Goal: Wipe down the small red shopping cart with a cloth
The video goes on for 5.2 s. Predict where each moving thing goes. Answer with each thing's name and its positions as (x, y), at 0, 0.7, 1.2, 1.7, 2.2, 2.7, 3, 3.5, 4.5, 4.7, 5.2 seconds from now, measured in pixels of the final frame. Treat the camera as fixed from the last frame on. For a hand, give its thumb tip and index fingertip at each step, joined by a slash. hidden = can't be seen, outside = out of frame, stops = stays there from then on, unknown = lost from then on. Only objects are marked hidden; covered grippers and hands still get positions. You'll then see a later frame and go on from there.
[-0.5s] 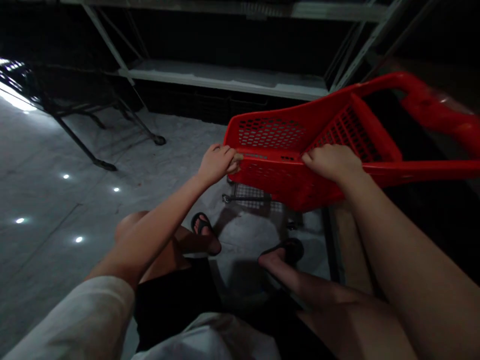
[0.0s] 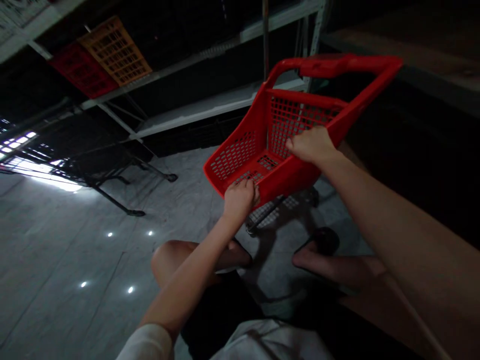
small red shopping cart: (276, 145) (275, 145) (273, 147) (262, 155) (249, 155) (240, 155) (238, 151) (238, 147) (235, 149) (233, 149) (231, 143)
tan cloth: (255, 191) (249, 205) (266, 208) (267, 198) (268, 189) (275, 151) (249, 203) (260, 164) (248, 187) (241, 191) (257, 136)
left hand: (255, 187)/(249, 188) (240, 170)/(257, 176) (262, 190)/(262, 200) (249, 205)/(249, 207) (254, 188)/(251, 192) (248, 189)/(245, 197) (238, 186)/(237, 193) (238, 185)/(236, 192) (231, 185)/(230, 196) (228, 186)/(227, 196) (225, 181)/(224, 194)
right hand: (288, 139)/(293, 149) (255, 202)/(249, 189) (253, 214)/(258, 204) unknown

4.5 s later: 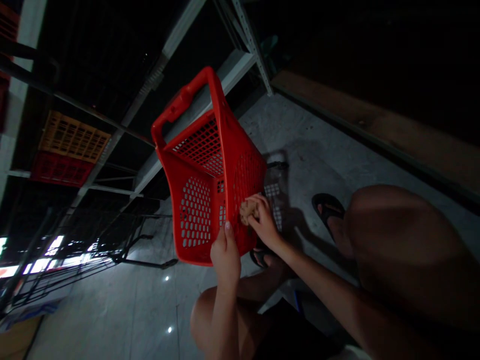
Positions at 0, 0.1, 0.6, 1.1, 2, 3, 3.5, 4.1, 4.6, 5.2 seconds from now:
small red shopping cart: (211, 180) (211, 179) (205, 174) (202, 176) (194, 179) (197, 174) (196, 174) (184, 186) (183, 189) (177, 184)
tan cloth: (248, 210) (242, 220) (228, 151) (241, 181) (221, 178) (239, 181) (244, 178) (226, 201) (224, 211) (215, 185)
left hand: (226, 224)/(234, 231) (223, 226)/(231, 231) (218, 221)/(227, 230) (218, 211)/(225, 220) (212, 185)/(208, 172) (213, 187)/(209, 175) (213, 184)/(209, 170) (204, 209)/(209, 197) (202, 215)/(208, 212) (202, 208)/(205, 209)
right hand: (249, 218)/(245, 203) (244, 231)/(241, 212) (228, 154)/(225, 146) (235, 165)/(234, 165) (218, 178)/(217, 179) (238, 178)/(236, 176) (246, 193)/(237, 182) (233, 218)/(220, 205) (233, 225)/(219, 214) (233, 202)/(212, 184)

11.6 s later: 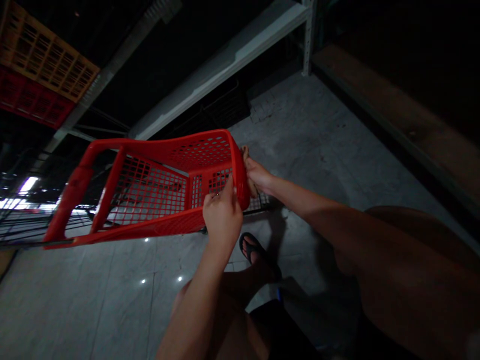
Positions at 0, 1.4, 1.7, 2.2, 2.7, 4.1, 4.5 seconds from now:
small red shopping cart: (167, 187) (163, 187) (153, 187) (152, 192) (157, 189) (179, 189) (176, 188)
tan cloth: (247, 165) (248, 166) (245, 174) (234, 176) (240, 156) (252, 153) (246, 144)
left hand: (231, 193)/(232, 175) (232, 197)/(232, 178) (228, 177)/(228, 165) (175, 195)/(175, 192) (183, 181)/(183, 184) (201, 181)/(196, 190) (200, 179)/(195, 188)
right hand: (236, 167)/(232, 157) (238, 156)/(233, 151) (236, 181)/(230, 167) (233, 194)/(227, 161) (233, 174)/(231, 143) (240, 178)/(247, 145) (236, 180)/(234, 147)

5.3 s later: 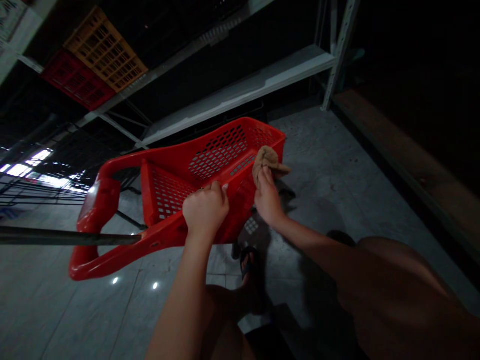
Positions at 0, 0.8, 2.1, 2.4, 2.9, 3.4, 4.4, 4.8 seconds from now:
small red shopping cart: (199, 192) (197, 193) (196, 192) (197, 188) (197, 180) (200, 184) (208, 183) (206, 182)
tan cloth: (267, 163) (266, 161) (237, 195) (274, 163) (245, 197) (267, 168) (293, 159) (244, 217)
right hand: (259, 190)/(252, 165) (276, 169)/(260, 169) (239, 199)/(232, 202) (272, 163)/(270, 163) (238, 207)/(237, 203) (261, 168)/(263, 163) (293, 158)/(297, 151) (237, 217)/(237, 211)

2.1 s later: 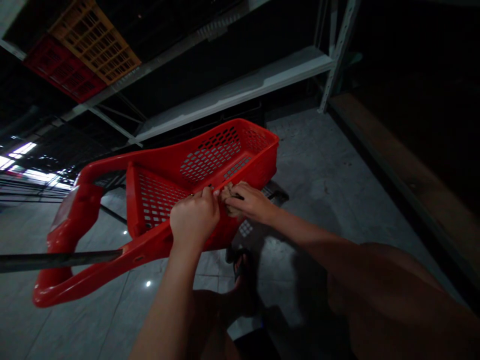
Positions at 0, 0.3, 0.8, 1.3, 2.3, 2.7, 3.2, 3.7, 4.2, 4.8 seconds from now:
small red shopping cart: (187, 195) (189, 191) (189, 182) (193, 186) (200, 185) (198, 185) (198, 183) (200, 181) stops
tan cloth: (231, 198) (270, 166) (239, 200) (262, 171) (289, 162) (238, 221) (278, 162) (265, 180) (239, 214) hidden
left hand: (213, 193)/(206, 202) (216, 190)/(208, 199) (217, 181)/(209, 189) (218, 187)/(210, 193) (220, 191)/(211, 197) (222, 188)/(213, 195) (221, 187)/(212, 192) (218, 186)/(208, 193) (220, 182)/(211, 190) (223, 178)/(216, 186)
right hand: (233, 202)/(225, 205) (268, 166)/(266, 166) (232, 210)/(231, 206) (257, 170)/(259, 165) (289, 161)/(293, 154) (231, 220)/(231, 214) (276, 154)/(277, 152) (267, 175)/(271, 170) (236, 220)/(237, 212) unknown

